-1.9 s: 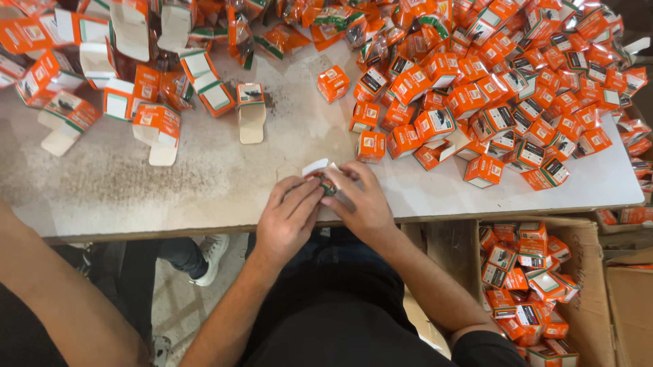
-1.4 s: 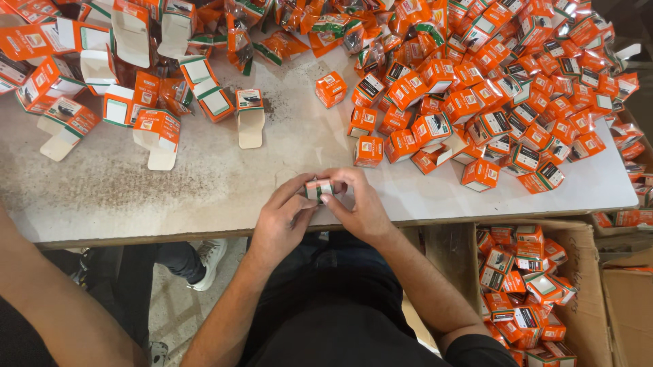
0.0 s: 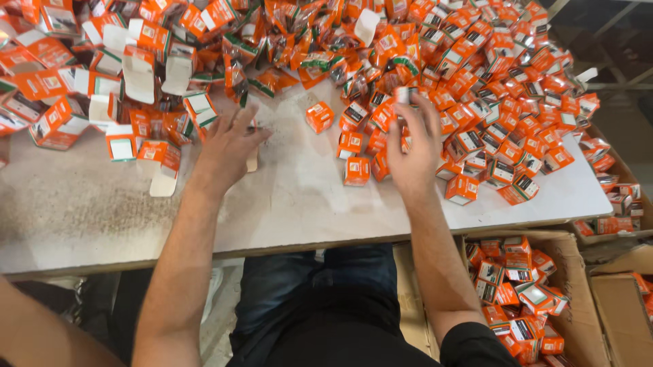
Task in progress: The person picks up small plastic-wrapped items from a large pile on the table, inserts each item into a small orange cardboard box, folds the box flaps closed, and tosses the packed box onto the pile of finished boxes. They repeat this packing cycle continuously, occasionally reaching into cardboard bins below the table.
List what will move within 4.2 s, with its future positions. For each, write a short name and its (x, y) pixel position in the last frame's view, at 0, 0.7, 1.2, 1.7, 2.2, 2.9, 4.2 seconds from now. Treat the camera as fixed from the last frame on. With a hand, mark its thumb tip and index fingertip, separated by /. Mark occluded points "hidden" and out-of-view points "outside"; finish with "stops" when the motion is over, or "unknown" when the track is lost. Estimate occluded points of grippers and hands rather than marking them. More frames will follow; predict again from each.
small orange cardboard box: (248, 143) (254, 202) (250, 194) (308, 214) (311, 218) (322, 203) (311, 196)
orange plastic-wrapped item: hidden (314, 106) (311, 222) (344, 219) (335, 211) (321, 199) hidden
left hand: (248, 150)/(267, 129) (271, 216)/(237, 192) (266, 211)/(233, 183) (318, 225)/(302, 203) (303, 236)/(298, 225) (319, 223)/(307, 182) (310, 222)/(306, 201)
right hand: (394, 118)/(397, 103) (318, 79)/(326, 72) (302, 236)/(306, 211) (328, 218)/(333, 190) (327, 205)/(329, 197) (335, 221)/(332, 191) (314, 214)/(314, 192)

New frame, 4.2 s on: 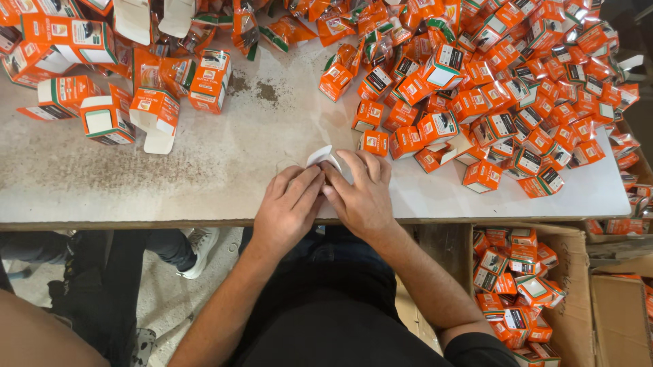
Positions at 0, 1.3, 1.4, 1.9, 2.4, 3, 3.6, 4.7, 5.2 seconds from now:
small orange cardboard box: (323, 169) (325, 185) (325, 187) (390, 106) (434, 100) (438, 91) stops
small orange cardboard box: outside outside outside outside outside outside outside (314, 170) (310, 166)
orange plastic-wrapped item: hidden hidden hidden hidden (359, 61) (369, 98) (346, 142) (339, 176) (318, 164)
closed orange cardboard box: (374, 143) (374, 143) (374, 143) (376, 145) (410, 129) stops
heap of closed orange boxes: (437, 121) (437, 121) (437, 121) (447, 119) (471, 108) (475, 104) stops
left hand: (320, 198)/(318, 175) (319, 204)/(318, 188) (316, 206)/(316, 195) (366, 173)/(382, 82) (418, 158)/(435, 70) (375, 109)/(395, 76) outside (315, 192)/(318, 160) (324, 192)/(307, 145)
right hand: (325, 189)/(326, 165) (327, 198)/(326, 187) (325, 211)/(328, 192) (386, 148)/(420, 103) (412, 135)/(450, 86) (381, 145)/(393, 115) (344, 149)/(345, 131) (319, 194)/(337, 169) (333, 193)/(326, 176)

